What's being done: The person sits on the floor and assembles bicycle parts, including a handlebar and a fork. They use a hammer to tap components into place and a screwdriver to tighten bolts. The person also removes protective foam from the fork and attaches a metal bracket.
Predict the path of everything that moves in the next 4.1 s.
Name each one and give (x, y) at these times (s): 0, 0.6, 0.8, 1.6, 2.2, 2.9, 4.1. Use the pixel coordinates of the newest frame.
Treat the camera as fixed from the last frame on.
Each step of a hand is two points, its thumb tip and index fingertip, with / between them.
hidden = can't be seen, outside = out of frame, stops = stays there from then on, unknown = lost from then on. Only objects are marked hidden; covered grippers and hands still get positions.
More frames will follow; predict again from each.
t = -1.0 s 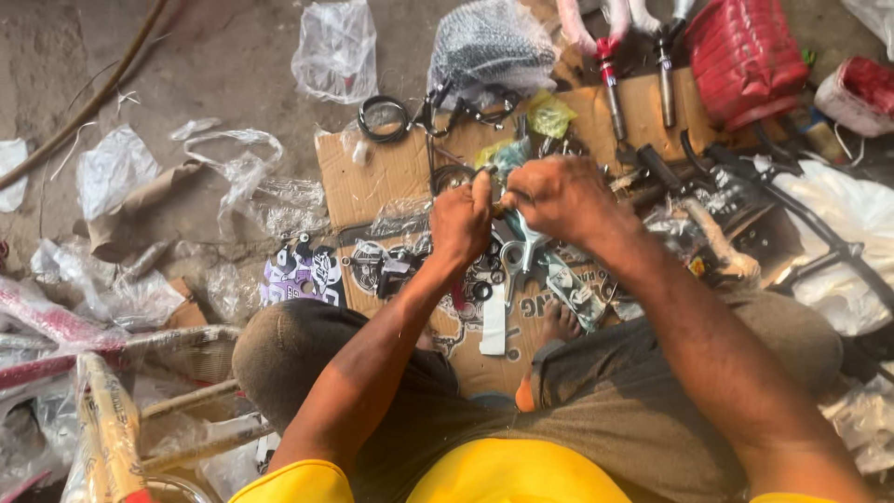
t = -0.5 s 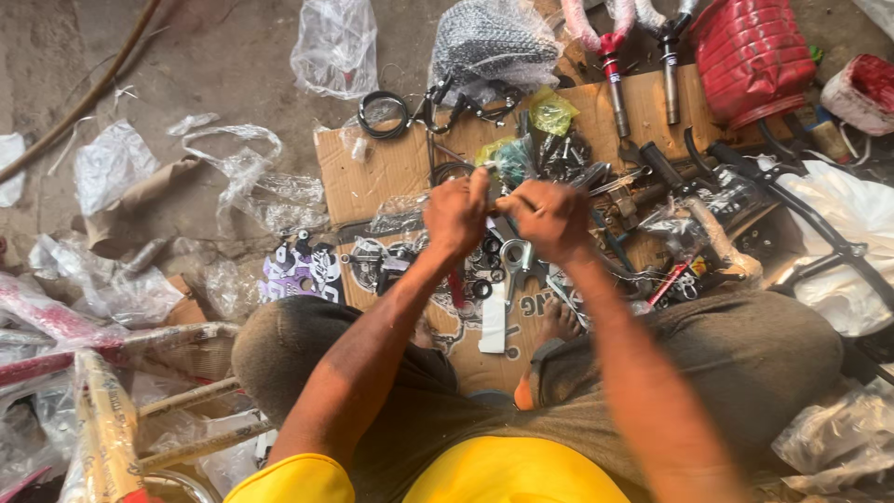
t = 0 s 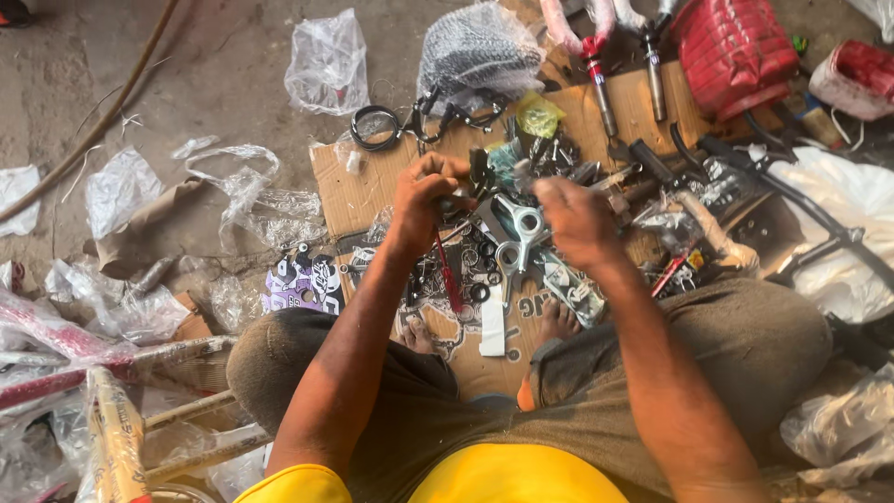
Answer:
small black bracket: (478, 173) (490, 177) (490, 185) (490, 184) (508, 204) (507, 206) (504, 213)
thin silver bolt: (524, 172) (519, 171) (515, 181) hidden hidden hidden (502, 200)
left hand: (450, 175)/(457, 172) (456, 194)/(479, 171) (464, 200)/(481, 181) (477, 196)/(482, 186) (481, 219)/(496, 200) (502, 225)/(503, 213) (510, 223)/(510, 219)
right hand: (540, 181)/(531, 177) (524, 182)/(527, 188) (524, 197)/(529, 194) (507, 196)/(499, 171) (518, 175)/(523, 194) (516, 188)/(511, 195) (505, 193)/(507, 199)

